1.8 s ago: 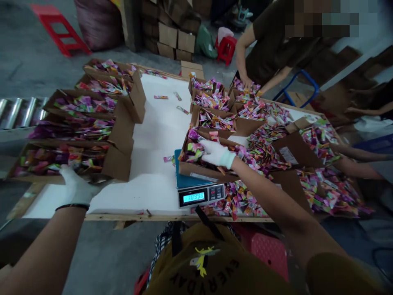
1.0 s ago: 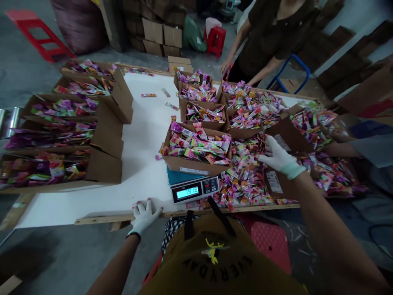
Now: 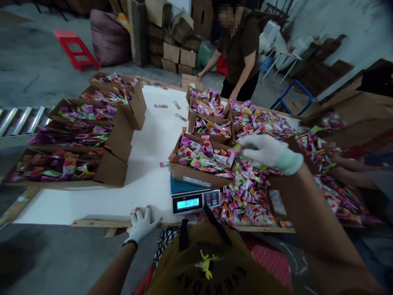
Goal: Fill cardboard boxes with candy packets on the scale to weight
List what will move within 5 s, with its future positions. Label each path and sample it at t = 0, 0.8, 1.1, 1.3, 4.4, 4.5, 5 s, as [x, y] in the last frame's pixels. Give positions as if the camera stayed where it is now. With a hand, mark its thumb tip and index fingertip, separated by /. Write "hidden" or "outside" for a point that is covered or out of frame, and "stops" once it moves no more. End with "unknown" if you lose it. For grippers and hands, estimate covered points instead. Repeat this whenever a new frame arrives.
open cardboard box of candy packets: [211, 129] [211, 129] [211, 129] [211, 129] [210, 138] [210, 137] [193, 143]
small bunch of candy packets: hidden [213, 159] [259, 156] [261, 165] hidden hidden hidden
right hand: [241, 154]/[236, 153] [215, 166]/[214, 166] [256, 162]/[256, 160] [264, 162]/[264, 155] [216, 154]/[214, 155] [214, 152]/[211, 152] [198, 166]/[198, 170]

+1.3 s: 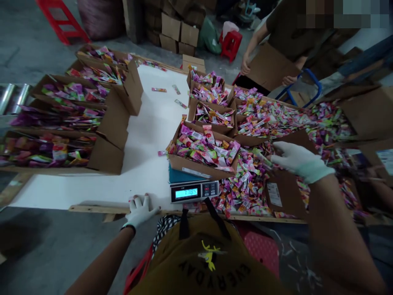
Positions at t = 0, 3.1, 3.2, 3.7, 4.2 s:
open cardboard box of candy packets: [213, 117] [211, 128] [211, 126] [193, 132] [196, 153]
right hand: [268, 156]/[268, 149] [216, 145]/[214, 146] [214, 143]/[211, 143] [198, 158]/[197, 162] [223, 155]/[219, 135]

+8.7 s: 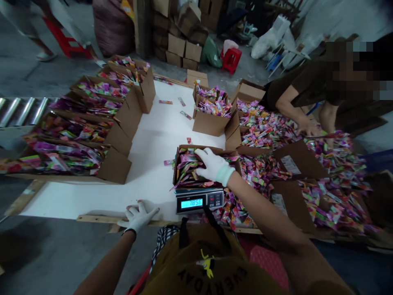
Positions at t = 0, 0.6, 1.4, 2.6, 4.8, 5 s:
open cardboard box of candy packets: [69, 161] [69, 161] [69, 161] hidden [90, 134] [90, 134]
open cardboard box of candy packets: [212, 116] [212, 116] [212, 116] [212, 116] [207, 131] [207, 128]
few pink candy packets: hidden [195, 161] [269, 168] hidden hidden hidden
right hand: [197, 168]/[195, 154] [198, 162]/[194, 160] [277, 165]/[274, 160] [259, 156]/[257, 153] [212, 141]/[209, 143] [215, 139]/[212, 140]

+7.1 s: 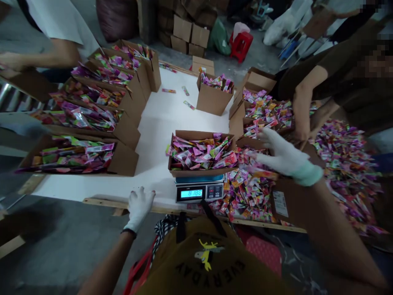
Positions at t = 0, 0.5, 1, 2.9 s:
handful of pink candy packets: hidden [204, 147] [280, 154] hidden
left hand: [152, 190]/[144, 187] [158, 201]/[147, 194] [159, 202]/[148, 194] [153, 185]/[153, 182]
right hand: [251, 155]/[253, 130] [201, 145]/[200, 144] [273, 140]/[272, 141] [229, 160]/[234, 161]

